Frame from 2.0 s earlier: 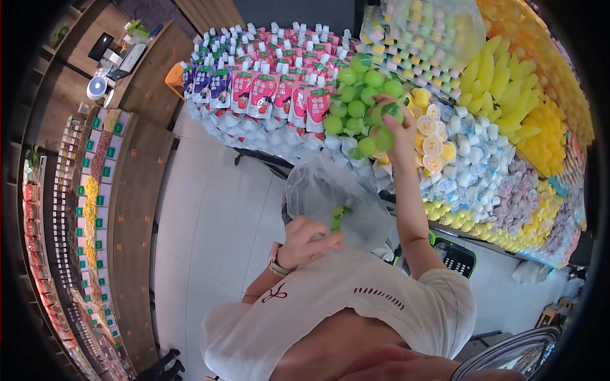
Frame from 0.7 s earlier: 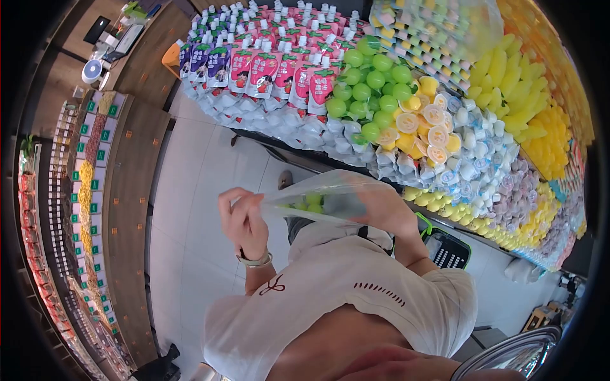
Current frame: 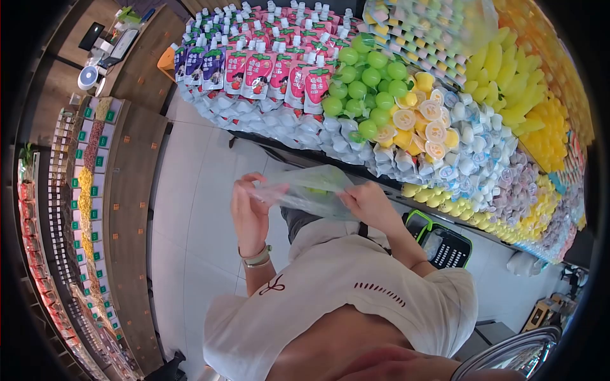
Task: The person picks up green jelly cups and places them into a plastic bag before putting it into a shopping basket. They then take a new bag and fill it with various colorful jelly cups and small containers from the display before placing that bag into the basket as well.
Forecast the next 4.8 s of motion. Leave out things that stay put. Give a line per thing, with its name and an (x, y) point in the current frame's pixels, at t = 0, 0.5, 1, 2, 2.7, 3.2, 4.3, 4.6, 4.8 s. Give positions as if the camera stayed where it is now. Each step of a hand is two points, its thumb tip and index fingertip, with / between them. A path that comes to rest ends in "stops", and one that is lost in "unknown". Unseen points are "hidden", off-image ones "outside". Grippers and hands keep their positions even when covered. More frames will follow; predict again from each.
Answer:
clear plastic bag: (307, 191) (309, 200) (324, 192) (338, 191) (337, 184) (334, 185) (336, 208) stops
green jelly cups: hidden hidden hidden (384, 74) (387, 70) (413, 60) (334, 207) (330, 208) hidden
left hand: (241, 186)/(260, 191) (294, 191)/(285, 190) (297, 195)/(304, 192) (297, 191)/(306, 225) (305, 187)/(310, 216) (297, 184)/(305, 213) (360, 240)/(353, 248) (359, 241)/(351, 250) (313, 196)/(319, 221)
right hand: (340, 197)/(346, 195) (339, 186)/(329, 198) (370, 172)/(349, 177) (399, 94)/(419, 78) (370, 69)/(383, 57) (410, 61)/(422, 61) (328, 208)/(323, 202) (334, 202)/(332, 193) (329, 204)/(322, 196)

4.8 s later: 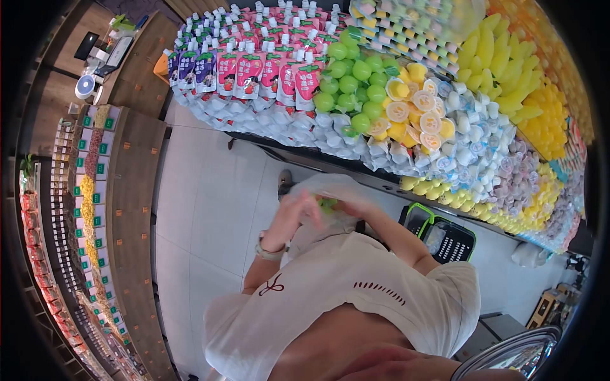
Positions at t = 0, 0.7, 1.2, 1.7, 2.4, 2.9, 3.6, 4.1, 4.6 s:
clear plastic bag: (329, 202) (302, 192) (320, 207) (317, 208) (329, 203) (334, 198) (332, 198) (330, 201) (326, 202)
green jelly cups: hidden hidden hidden hidden (373, 60) (372, 60) (377, 60) (370, 63) (382, 69)
left hand: (305, 192)/(313, 217) (256, 189)/(277, 210) (278, 197)/(295, 220) (278, 196)/(293, 218) (289, 186)/(305, 210) (298, 179)/(314, 205) (294, 178)/(312, 204) (293, 179)/(310, 206) (288, 184)/(307, 210)
right hand: (325, 200)/(318, 192) (350, 68)/(348, 32) (351, 75)/(338, 48) (361, 69)/(362, 51) (373, 79)/(372, 63) (365, 83)/(361, 61) (374, 70)/(378, 50) (365, 74)/(366, 53) (378, 78)/(379, 56)

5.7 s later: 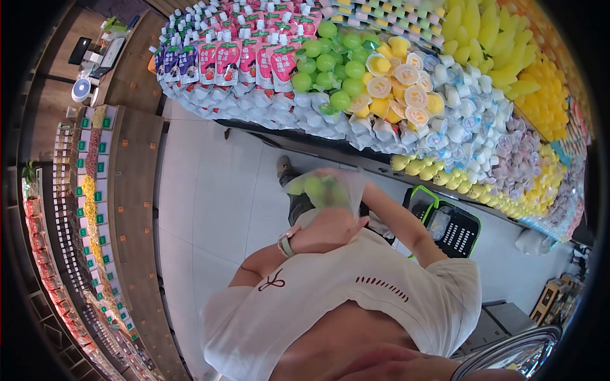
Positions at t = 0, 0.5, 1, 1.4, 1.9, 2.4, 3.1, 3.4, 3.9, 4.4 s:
clear plastic bag: (327, 191) (352, 191) (344, 183) (324, 178) (316, 173) (335, 174) (330, 173) (328, 177) (325, 181) (316, 172)
round green jelly cup: hidden hidden hidden hidden (306, 65) (306, 65) (306, 65) (306, 65) (303, 63) (314, 178)
left hand: (369, 220)/(342, 234) (353, 202)/(350, 228) (300, 166)/(317, 191) (283, 169)/(288, 186) (291, 171)/(282, 188) (311, 172)/(302, 188) (304, 179)/(295, 197) (301, 188)/(290, 206) (301, 197)/(293, 213) (295, 186)/(284, 201)
right hand: (325, 201)/(309, 184) (343, 198)/(335, 182) (367, 196)/(366, 177) (364, 196)/(367, 189) (354, 174)/(348, 170) (373, 183)/(370, 182) (375, 170)/(373, 159) (352, 142)/(350, 127) (303, 57)/(304, 56) (319, 179)/(318, 174)

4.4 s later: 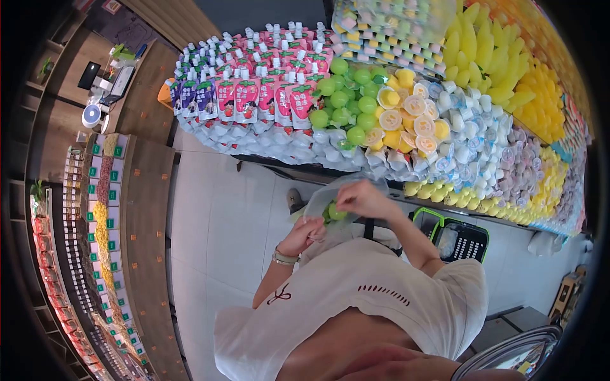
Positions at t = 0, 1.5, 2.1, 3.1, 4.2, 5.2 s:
clear plastic bag: (338, 205) (484, 261) (454, 280) (412, 258) (445, 246) hidden
black and green shopping basket: (457, 240) (473, 249) (469, 251) (448, 246) (447, 244) (432, 264)
left hand: (320, 219)/(310, 234) (412, 246)/(422, 249) (407, 252)/(410, 249) (403, 261)/(411, 252) (413, 240)/(425, 236) unknown
right hand: (342, 211)/(340, 207) (497, 273)/(495, 268) (482, 292)/(483, 291) (425, 267)/(425, 273) (419, 245)/(416, 245) (420, 243)/(429, 240)

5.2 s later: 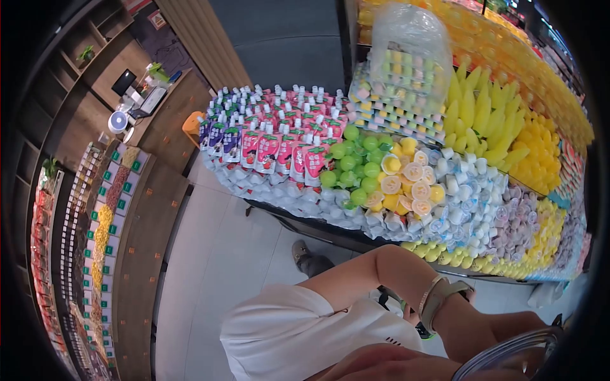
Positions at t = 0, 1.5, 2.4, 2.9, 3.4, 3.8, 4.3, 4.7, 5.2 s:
black and green shopping basket: (419, 316) hidden (431, 293) (433, 310) stops
clear plastic bag: (411, 55) (411, 55) (411, 55) (411, 55) (415, 47) (422, 49) (407, 87) (431, 173) (467, 263)
bundle of clear plastic bags: (411, 51) (411, 51) (411, 51) (411, 51) (415, 43) (420, 45) (392, 45) (409, 62) (446, 30)
right hand: (409, 297)/(418, 295) (412, 292)/(420, 291) (412, 290)/(420, 290) (443, 235)/(449, 229) (402, 52)/(406, 46) (410, 23)/(413, 17) (413, 134)/(410, 110) (448, 216)/(456, 206) (474, 294)/(479, 287)

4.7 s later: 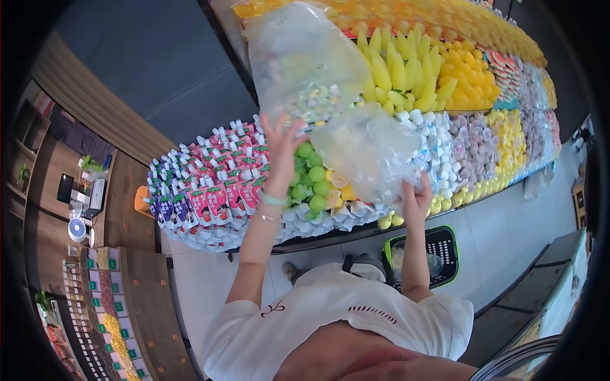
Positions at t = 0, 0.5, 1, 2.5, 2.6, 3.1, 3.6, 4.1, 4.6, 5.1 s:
clear plastic bag: (370, 154) (455, 210) (481, 220) (481, 197) (466, 200) (443, 209) (418, 238) (432, 228) (312, 185) (262, 173)
bundle of clear plastic bags: (305, 65) (329, 12) (427, 41) (353, 29) stops
left hand: (293, 123)/(267, 112) outside (409, 11)/outside (425, 137)/(424, 109) (433, 189)/(441, 160) (371, 207)/(373, 209) (357, 248)/(354, 246) (401, 259)/(391, 249) (317, 255)/(316, 262) (255, 217)/(267, 216)
right hand: (404, 183)/(407, 171) (466, 230)/(467, 222) (479, 241)/(481, 234) (451, 230)/(457, 209) (442, 233)/(448, 209) (434, 231)/(443, 217) (423, 251)/(428, 235) (391, 262)/(425, 209) (343, 188)/(349, 158) (313, 130)/(311, 127)

